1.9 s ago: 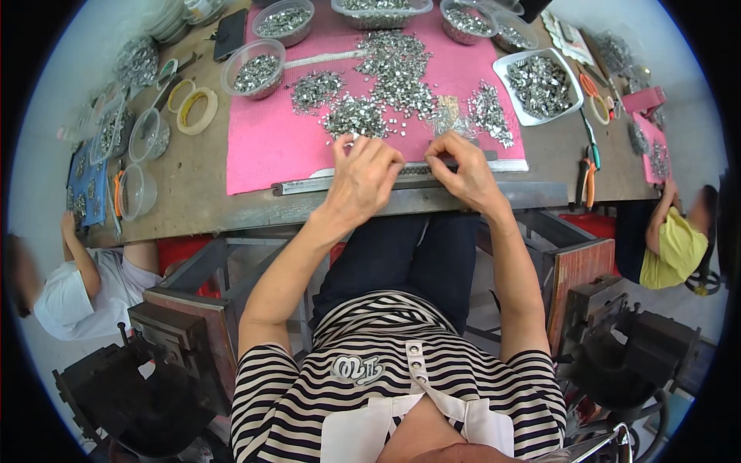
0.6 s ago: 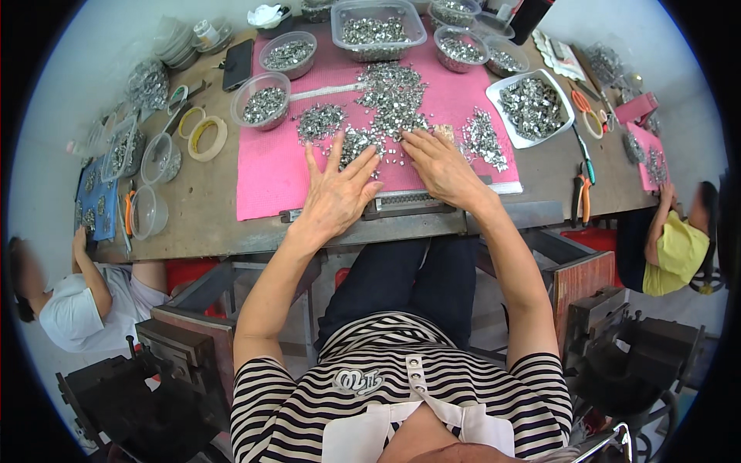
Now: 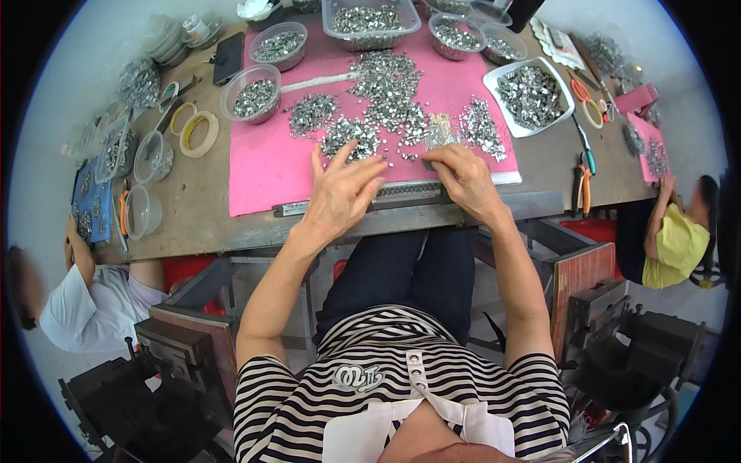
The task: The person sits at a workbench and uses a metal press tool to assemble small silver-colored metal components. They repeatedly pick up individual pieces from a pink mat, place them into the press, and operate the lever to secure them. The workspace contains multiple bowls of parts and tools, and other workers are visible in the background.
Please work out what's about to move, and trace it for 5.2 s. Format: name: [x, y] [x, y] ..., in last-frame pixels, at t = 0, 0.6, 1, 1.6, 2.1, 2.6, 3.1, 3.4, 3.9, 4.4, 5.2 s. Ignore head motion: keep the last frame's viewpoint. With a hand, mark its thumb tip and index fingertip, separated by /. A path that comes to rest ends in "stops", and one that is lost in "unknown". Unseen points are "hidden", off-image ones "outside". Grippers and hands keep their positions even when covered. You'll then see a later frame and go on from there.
hinged metal press jig: [408, 193] [408, 193] [408, 193] [390, 197] [402, 194] [402, 197] [400, 200] [404, 197] [408, 187] [406, 193] [406, 193]
left hand: [379, 181]/[383, 164] [379, 158]/[380, 150] [380, 157]/[382, 150] [379, 197]/[377, 189] [386, 192]/[381, 181] [366, 210]/[352, 197] [368, 221]/[353, 210] [366, 217]/[352, 205] [365, 207]/[351, 194] [400, 156]/[402, 149] [391, 178]/[388, 172]
right hand: [433, 165]/[426, 158] [421, 162]/[419, 152] [394, 166]/[395, 159] [396, 192]/[397, 187] [428, 185]/[426, 177] [439, 205]/[450, 184] [439, 210]/[451, 194] [438, 209]/[451, 191] [440, 205]/[448, 184] [417, 161]/[415, 154] [421, 169]/[422, 164]

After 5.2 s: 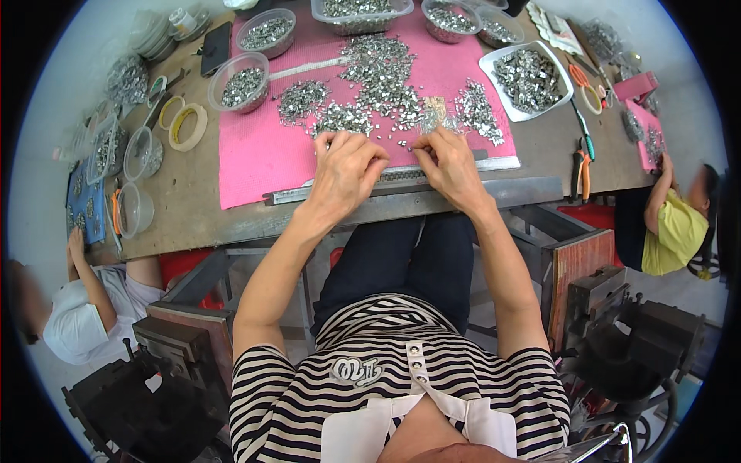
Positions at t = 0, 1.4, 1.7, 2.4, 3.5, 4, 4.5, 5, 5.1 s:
left hand: [384, 164]/[381, 158] [379, 131]/[376, 128] [376, 132]/[375, 128] [398, 179]/[399, 171] [388, 144]/[386, 137] [389, 143]/[386, 139] [402, 165]/[398, 158] [406, 174]/[405, 167] [398, 162]/[398, 156]
right hand: [415, 154]/[416, 149] [404, 172]/[406, 170] [405, 146]/[407, 143] [418, 155]/[419, 150] [413, 159]/[417, 154] [413, 177]/[413, 164] [402, 144]/[407, 140] [426, 169]/[429, 167] [426, 174]/[428, 171]

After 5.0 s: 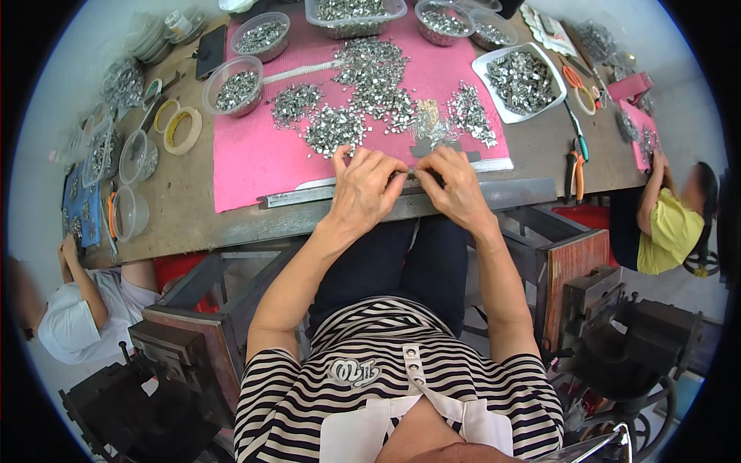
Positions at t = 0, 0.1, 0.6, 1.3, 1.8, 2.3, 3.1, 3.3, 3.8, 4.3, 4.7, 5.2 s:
hinged metal press jig: [411, 184] [411, 184] [411, 184] [411, 184] [403, 182] [416, 185] [426, 184] [420, 181] [412, 173] stops
left hand: [400, 176]/[399, 170] [392, 164]/[392, 159] [385, 132]/[382, 127] [409, 178]/[411, 170] [289, 207]/[277, 186] [325, 229]/[318, 198] [402, 200]/[406, 182] [403, 184]/[406, 162] [388, 68]/[391, 59] [386, 66]/[383, 62] [383, 59]/[382, 54] [399, 150]/[403, 145]
right hand: [419, 172]/[422, 169] [420, 176]/[422, 174] [401, 133]/[403, 129] [426, 175]/[427, 170] [420, 173]/[422, 165] [423, 172]/[424, 164] [449, 192]/[448, 188] [440, 99]/[436, 92] [417, 69]/[415, 64] [411, 67]/[413, 63] [407, 64]/[409, 62] [436, 156]/[439, 151]

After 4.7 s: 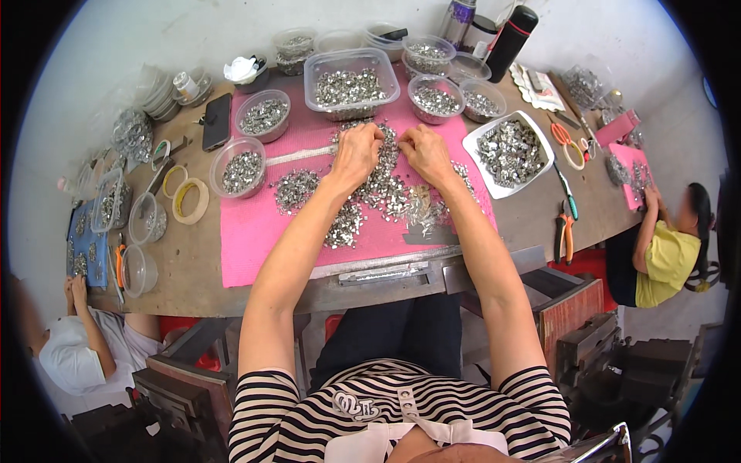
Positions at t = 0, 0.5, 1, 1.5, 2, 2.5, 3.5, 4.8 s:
left hand: [377, 139]/[377, 135] [393, 234]/[397, 230] [392, 241]/[391, 237] [397, 253]/[398, 250] [404, 264]/[405, 259] [405, 269]/[409, 251] [391, 136]/[388, 132] [389, 231]/[388, 226]
right hand: [400, 143]/[403, 140] [428, 237]/[431, 233] [433, 245]/[434, 240] [419, 264]/[420, 260] [426, 264]/[424, 259] [433, 194]/[431, 189] [406, 149]/[409, 147] [410, 270]/[410, 265]

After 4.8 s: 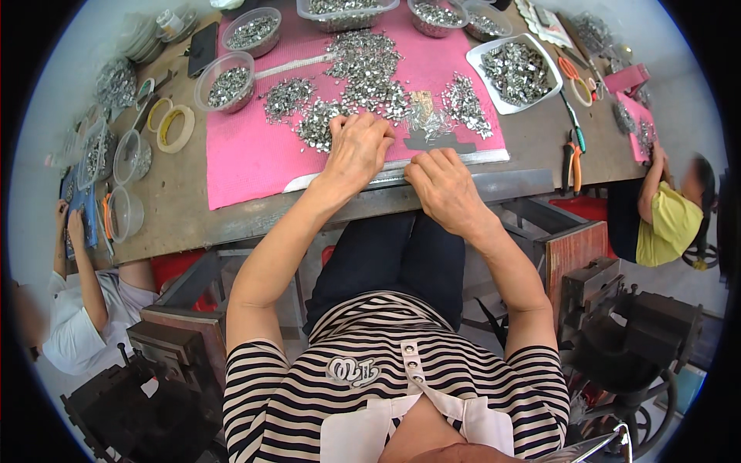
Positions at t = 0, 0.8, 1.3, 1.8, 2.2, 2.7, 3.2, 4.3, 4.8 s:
left hand: [389, 141]/[387, 135] [388, 145]/[386, 142] [397, 174]/[395, 169] [399, 179]/[397, 173] [402, 145]/[404, 138] [407, 129]/[408, 121] [414, 130]/[425, 123] [399, 177]/[409, 152] [401, 182]/[416, 154]
right hand: [413, 179]/[412, 174] [429, 140]/[430, 138] [425, 164]/[428, 162] [419, 173]/[424, 169] [419, 173]/[423, 170] [433, 163]/[432, 154] [429, 148]/[431, 143] [416, 174]/[419, 171] [418, 178]/[417, 167]

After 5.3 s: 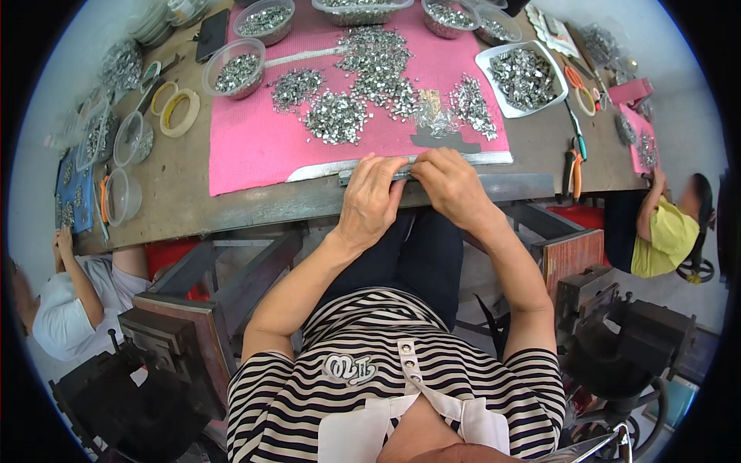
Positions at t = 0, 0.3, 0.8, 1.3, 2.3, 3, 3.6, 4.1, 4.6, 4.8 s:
hinged metal press jig: [401, 172] [404, 175] [380, 175] stops
small bunch of silver metal pieces: hidden hidden hidden [306, 85] [378, 141] stops
left hand: [398, 183]/[402, 159] [399, 182]/[406, 163] [329, 128]/[325, 106] [298, 96]/[295, 84] [369, 139]/[377, 129] [348, 139]/[359, 131] [332, 152]/[349, 144] [330, 157]/[345, 146] [332, 150]/[330, 143] [334, 151]/[334, 146]
right hand: [421, 180]/[419, 170] [420, 181]/[418, 167] [422, 173]/[420, 161] [317, 82]/[317, 75] [405, 150]/[404, 143] [412, 172]/[415, 167] [403, 153]/[404, 147] [390, 146]/[397, 142] stops

